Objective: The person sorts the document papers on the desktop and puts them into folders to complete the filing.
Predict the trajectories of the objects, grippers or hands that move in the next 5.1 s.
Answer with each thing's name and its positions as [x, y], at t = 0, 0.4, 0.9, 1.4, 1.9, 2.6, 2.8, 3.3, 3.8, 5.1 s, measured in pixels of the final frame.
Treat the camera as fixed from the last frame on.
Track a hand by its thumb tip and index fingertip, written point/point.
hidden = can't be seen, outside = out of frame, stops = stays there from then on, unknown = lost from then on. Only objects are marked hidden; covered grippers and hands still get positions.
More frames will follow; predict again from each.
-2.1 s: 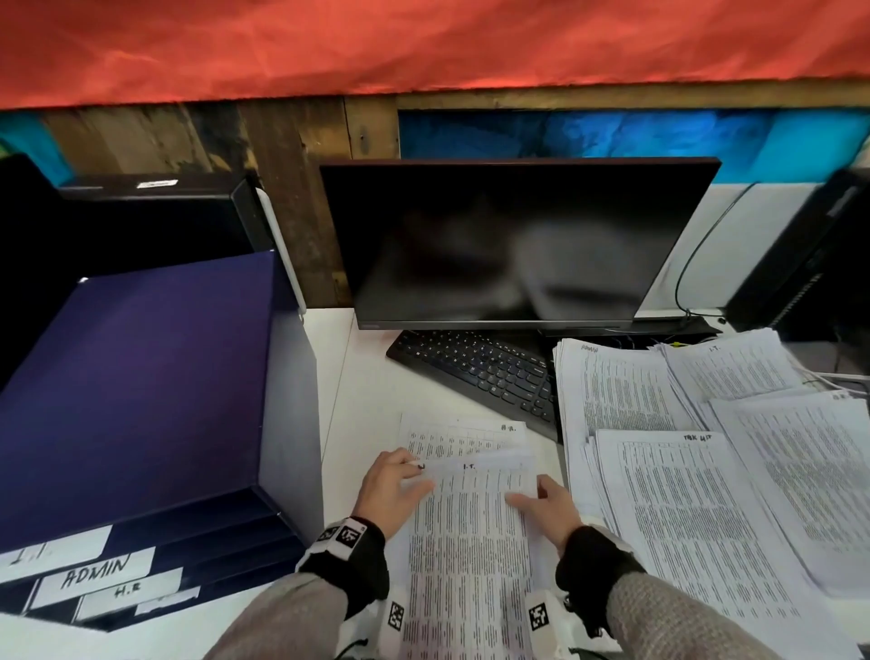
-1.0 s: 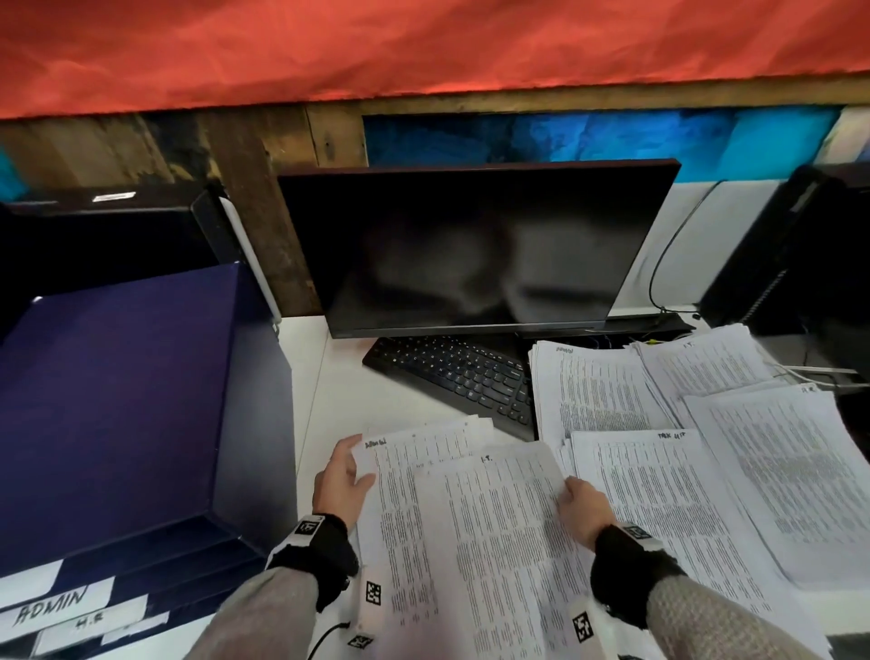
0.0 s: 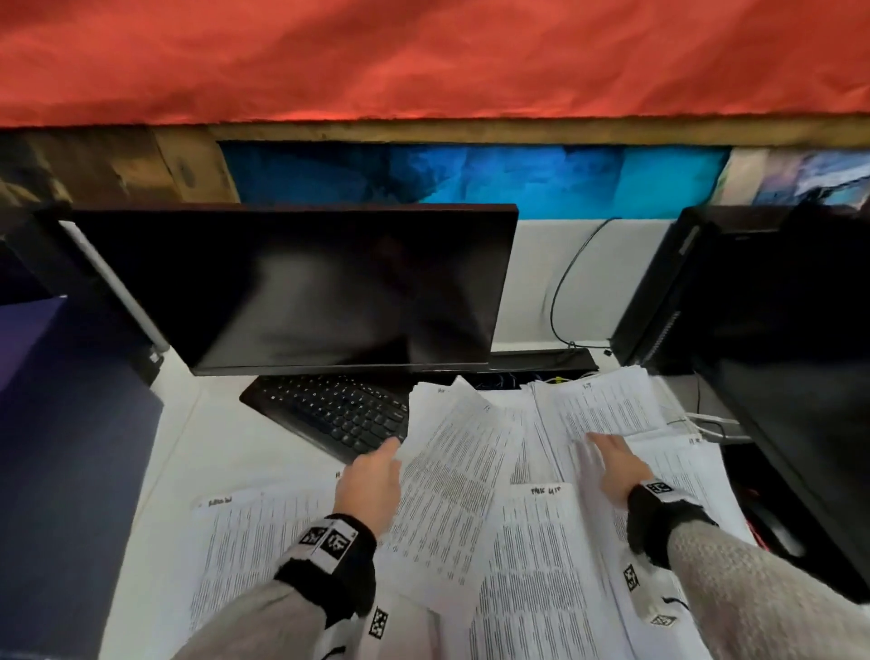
printed sheet marked IT: [449, 497] [460, 465] [469, 458] [489, 445] [559, 412] [615, 453] [622, 445] [612, 418] stops
printed sheet marked Admin: [245, 558] [245, 558] [245, 558] [245, 558] [245, 558] [245, 558] [245, 558] [246, 572] [278, 581] [356, 473]
paper stack marked Task List: [530, 578] [530, 578] [530, 578] [530, 578] [530, 578] [530, 578] [530, 578] [530, 578] [530, 578] [503, 601]
paper stack marked HR: [680, 504] [680, 504] [680, 504] [673, 504] [668, 576] [686, 581] [667, 570] [671, 544] stops
left hand: [394, 452]/[398, 445] [408, 438]/[413, 442] [415, 442]/[426, 448] [434, 433]/[445, 440] [497, 412]/[501, 403] [563, 460]/[562, 459] [576, 461]/[561, 449] [301, 501]/[295, 492] [233, 557]/[180, 523] [283, 435]/[292, 417]
right hand: [608, 473]/[586, 435] [593, 470]/[570, 442] [594, 472]/[579, 447] [594, 475]/[574, 450] [674, 500]/[686, 489] [699, 522]/[707, 503] [672, 503]/[677, 492] [462, 511]/[446, 509] [338, 585]/[340, 568] [464, 524]/[454, 508]

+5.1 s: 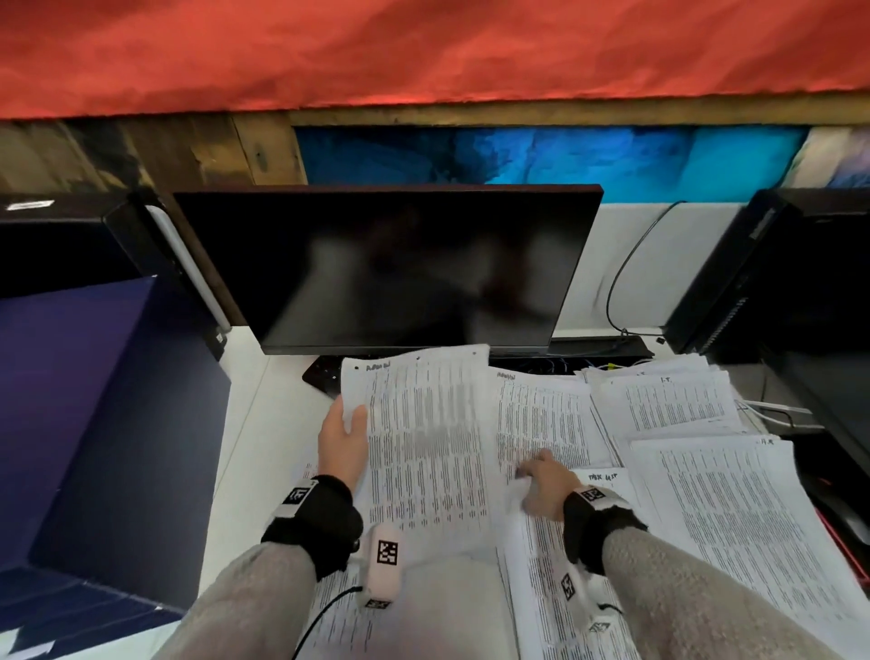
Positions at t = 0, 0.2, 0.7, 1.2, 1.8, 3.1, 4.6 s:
printed sheet marked Admin: [424, 449] [445, 429] [529, 461] [528, 437] [528, 437] [528, 437] hidden
printed sheet marked HR: [340, 612] [340, 612] [340, 612] [350, 534] [368, 480] [753, 532] hidden
paper stack marked Task List: [564, 578] [584, 590] [592, 588] [585, 558] [585, 558] [587, 566] [327, 440]
left hand: [361, 409]/[367, 394] [382, 402]/[383, 382] [477, 420]/[478, 421] [334, 495]/[291, 486] [342, 442]/[335, 423] [518, 525]/[510, 499] [270, 419]/[265, 414]
right hand: [529, 502]/[517, 487] [575, 494]/[565, 485] [587, 496]/[582, 490] [513, 515]/[503, 486] [511, 514]/[514, 479] [629, 544]/[633, 521] [374, 405]/[411, 384]

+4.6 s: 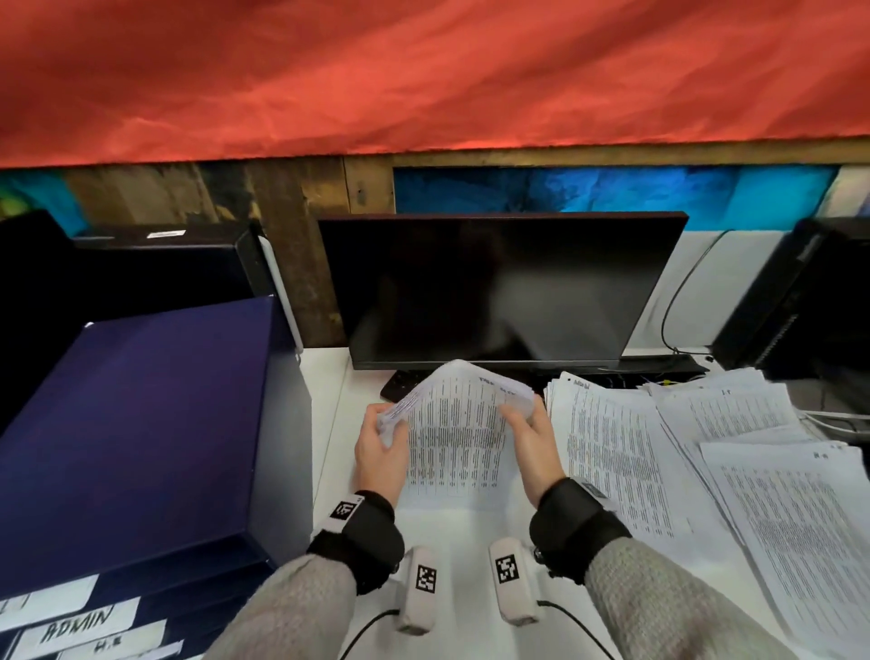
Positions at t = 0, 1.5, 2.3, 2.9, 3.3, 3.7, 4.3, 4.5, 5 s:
paper stack marked Task List: [458, 435] [463, 455] [468, 471] [490, 474] [474, 560] outside outside outside [209, 646]
left hand: [401, 418]/[400, 412] [374, 383]/[367, 375] [414, 416]/[395, 400] [383, 483]/[413, 456] [370, 581]/[376, 555] outside outside outside outside
right hand: [500, 402]/[515, 389] [542, 463]/[535, 456] [543, 468]/[530, 449] [555, 438]/[545, 431] [540, 448]/[523, 435] [509, 571]/[501, 542] [508, 569]/[499, 542] [507, 568]/[498, 539] [504, 564]/[495, 533]

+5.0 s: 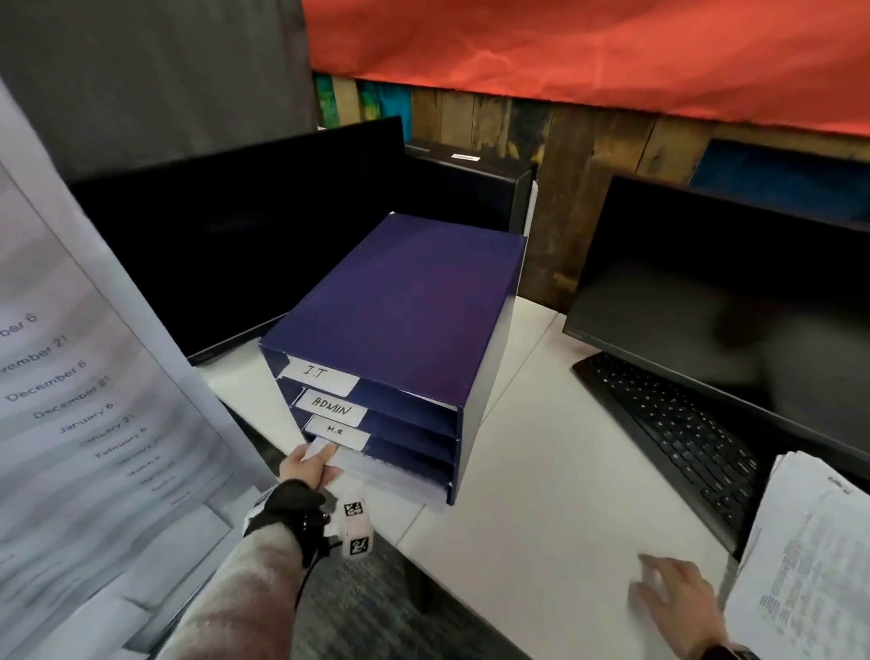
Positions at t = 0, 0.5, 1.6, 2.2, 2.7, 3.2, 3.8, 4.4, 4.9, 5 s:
paper stack marked Admin: hidden hidden [852, 605] [715, 587] [779, 490] [746, 490] [739, 490] [694, 520] [573, 522] [546, 533]
left hand: [335, 449]/[323, 447] [361, 459]/[364, 461] [781, 610]/[761, 593] [684, 577]/[634, 549] [689, 475]/[692, 445] [711, 479]/[676, 448] [694, 512]/[656, 490] [629, 491]/[621, 483] [509, 555]/[505, 536] [483, 578]/[479, 559]
right hand: [635, 589]/[637, 556] [636, 588]/[639, 555] outside [794, 644]/[793, 642] [794, 553]/[788, 515] [799, 509]/[795, 479] outside [717, 561]/[720, 534] [638, 528]/[634, 526] [656, 525]/[626, 531]

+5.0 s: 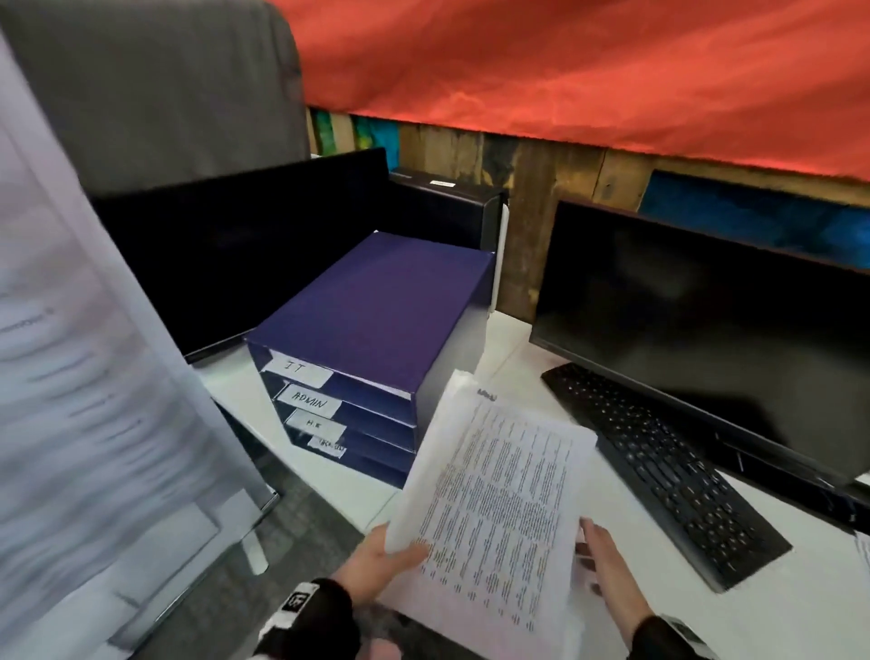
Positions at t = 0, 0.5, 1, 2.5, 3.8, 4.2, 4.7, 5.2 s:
paper stack marked Admin: [492, 514] [305, 550] [328, 473] hidden hidden hidden hidden hidden
paper stack marked HR: outside outside outside outside outside outside [574, 562] [543, 537]
paper stack marked IT: outside outside outside outside outside outside [682, 428] [498, 462]
left hand: [431, 552]/[431, 537] [235, 644]/[255, 598] [285, 506]/[283, 499] [478, 474]/[469, 491] outside [869, 645]/[860, 602] [519, 496]/[509, 468] [513, 497]/[517, 434]
right hand: [588, 507]/[572, 520] [574, 555]/[567, 552] [566, 542]/[560, 539] [602, 573]/[596, 561] outside outside [710, 591]/[705, 577] [608, 577]/[613, 571]

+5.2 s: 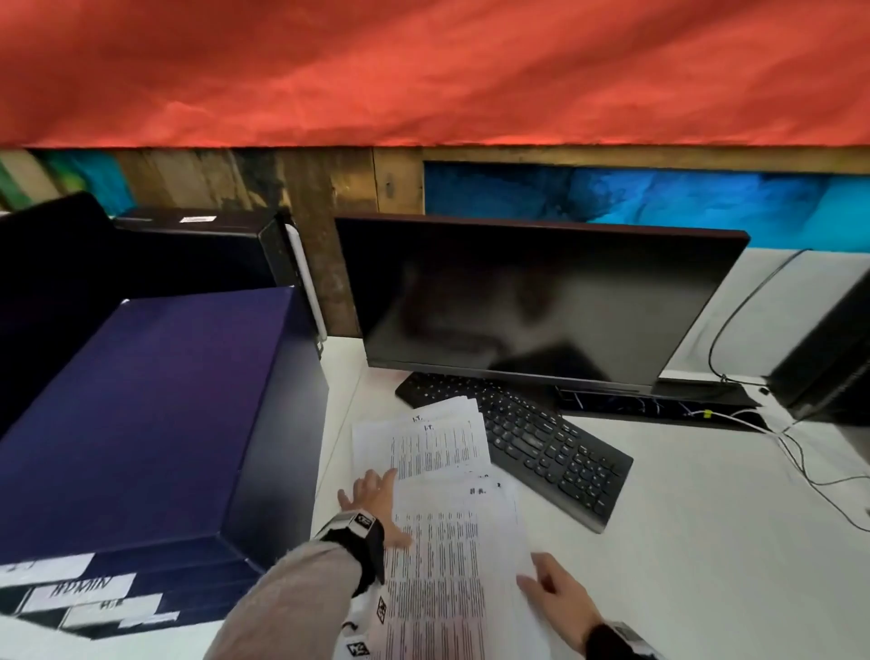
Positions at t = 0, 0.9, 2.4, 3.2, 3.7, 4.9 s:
paper stack marked HR: [449, 572] [430, 489] [392, 476] [402, 476] [424, 457] outside
left hand: [407, 543]/[391, 469] [376, 440]/[358, 413] [339, 444]/[332, 437] [363, 480]/[346, 459] [365, 497]/[351, 479] outside
right hand: [517, 579]/[519, 568] [491, 485]/[482, 470] [446, 453]/[451, 444] [452, 478]/[471, 450] [448, 502]/[452, 483] [498, 605]/[499, 615]

